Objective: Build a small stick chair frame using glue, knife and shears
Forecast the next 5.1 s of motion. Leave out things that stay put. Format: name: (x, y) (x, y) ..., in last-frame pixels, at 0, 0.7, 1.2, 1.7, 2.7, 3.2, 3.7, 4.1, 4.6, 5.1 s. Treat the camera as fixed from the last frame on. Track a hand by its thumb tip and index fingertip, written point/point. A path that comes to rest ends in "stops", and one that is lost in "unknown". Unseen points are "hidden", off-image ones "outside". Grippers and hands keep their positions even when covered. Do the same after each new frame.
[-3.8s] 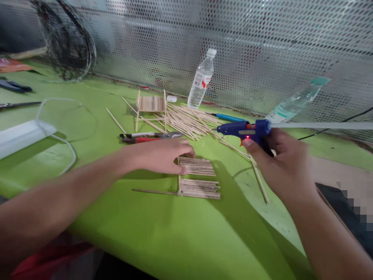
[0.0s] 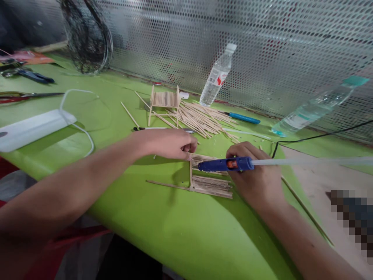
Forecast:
blue hot glue gun: (229, 165) (231, 164) (233, 164) (237, 163) (250, 161) (242, 157) (238, 158) (238, 159) (239, 159) (240, 158)
right hand: (231, 159)/(227, 161) (236, 161)/(226, 159) (240, 163)/(228, 159) (246, 167)/(230, 158) (250, 161)/(241, 155) (236, 161)/(241, 152) (236, 162)/(235, 156) (235, 162)/(236, 158) (238, 160)/(233, 155) (243, 162)/(235, 154)

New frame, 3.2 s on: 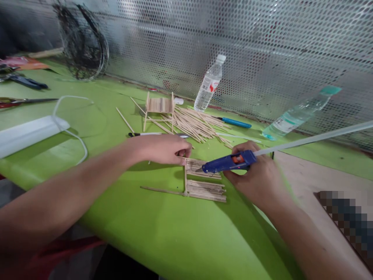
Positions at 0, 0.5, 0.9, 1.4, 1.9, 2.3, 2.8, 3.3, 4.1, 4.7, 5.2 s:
blue hot glue gun: (234, 161) (230, 162) (230, 163) (231, 163) (233, 162) (234, 163) (238, 161) (240, 161) (247, 162) (251, 161) (251, 160)
right hand: (229, 165)/(232, 156) (228, 165)/(228, 160) (228, 166)/(228, 162) (230, 164)/(226, 159) (235, 166)/(228, 158) (240, 167)/(227, 156) (246, 168)/(235, 165) (249, 167)/(236, 160) (256, 167)/(238, 153) (260, 167)/(245, 158) (262, 166)/(251, 160)

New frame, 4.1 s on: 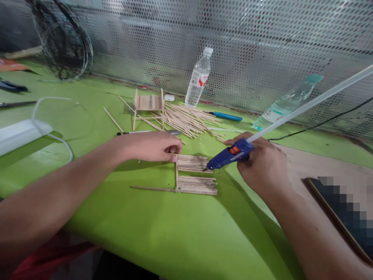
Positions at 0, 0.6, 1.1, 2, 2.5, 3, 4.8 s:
blue hot glue gun: (234, 153) (238, 152) (239, 151) (240, 151) (241, 150) (242, 150) (263, 121)
stick chair frame with two slat panels: (195, 174) (195, 175) (195, 174) (195, 174) (195, 174) (194, 174) (202, 172)
left hand: (176, 159)/(175, 157) (176, 160)/(175, 157) (177, 160)/(175, 157) (177, 159)/(175, 156) (177, 159)/(176, 156) (176, 160)/(175, 157) (173, 150)/(177, 151)
right hand: (245, 158)/(228, 146) (250, 157)/(235, 150) (251, 156)/(241, 151) (252, 158)/(241, 149) (251, 159)/(242, 150) (254, 159)/(245, 150) unknown

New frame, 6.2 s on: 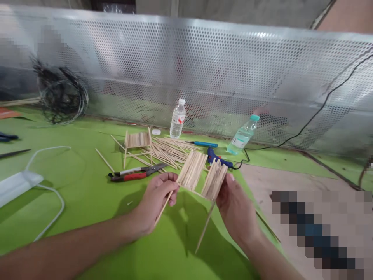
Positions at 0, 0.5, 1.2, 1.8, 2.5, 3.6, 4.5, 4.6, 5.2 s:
stick chair frame with two slat panels: (202, 177) (206, 188) (199, 194) (200, 196) (201, 198) (202, 200) stops
left hand: (180, 186)/(177, 186) (186, 192)/(185, 197) (190, 189)/(190, 186) (189, 191)/(190, 186) (191, 195)/(193, 192) (193, 199)/(193, 191) (193, 202)/(191, 201) (193, 202)/(191, 200) (193, 203)/(193, 197)
right hand: (224, 173)/(213, 172) (212, 183)/(210, 176) (204, 185)/(201, 177) (203, 190)/(199, 181) (202, 193)/(202, 183) (201, 194)/(202, 186) stops

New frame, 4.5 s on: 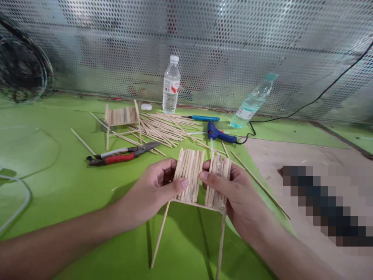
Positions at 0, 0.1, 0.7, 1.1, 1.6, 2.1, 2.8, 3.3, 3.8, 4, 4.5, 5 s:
stick chair frame with two slat panels: (202, 181) (202, 181) (204, 181) (204, 183) (204, 184) (204, 184) (207, 190) (207, 191) (205, 187) (202, 182) (197, 174) (197, 178)
left hand: (190, 184)/(188, 182) (190, 184)/(188, 181) (191, 184)/(190, 178) (193, 187)/(193, 179) (195, 187)/(194, 179) (194, 187)/(192, 182) (197, 193)/(195, 186) (199, 196)/(192, 191) (195, 188)/(191, 187) (191, 179)/(192, 175) (184, 172)/(188, 163) (187, 184)/(186, 162)
right hand: (199, 174)/(203, 166) (199, 175)/(203, 166) (199, 174)/(203, 166) (201, 174)/(204, 164) (201, 171)/(202, 166) (200, 169)/(202, 169) (209, 164)/(212, 163) (206, 163)/(210, 167) (207, 164)/(210, 165) (206, 167)/(207, 161) (193, 180)/(193, 168) (191, 181)/(188, 171)

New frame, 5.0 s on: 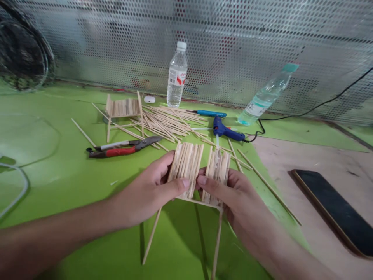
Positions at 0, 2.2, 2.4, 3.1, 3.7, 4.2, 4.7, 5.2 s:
stick chair frame with two slat panels: (201, 176) (202, 175) (204, 172) (210, 165) (198, 179) (200, 177) (201, 179) (196, 184)
left hand: (190, 181)/(190, 158) (193, 183)/(195, 164) (197, 189)/(199, 177) (178, 149)/(200, 173) (184, 159)/(183, 164) (178, 151)/(181, 158) (174, 160)/(174, 162) (167, 163)/(166, 164)
right hand: (195, 179)/(191, 168) (197, 174)/(192, 169) (204, 168)/(203, 174) (214, 157)/(211, 159) (197, 175)/(199, 190) (200, 171)/(201, 186) (195, 175)/(200, 191) (190, 178)/(197, 196)

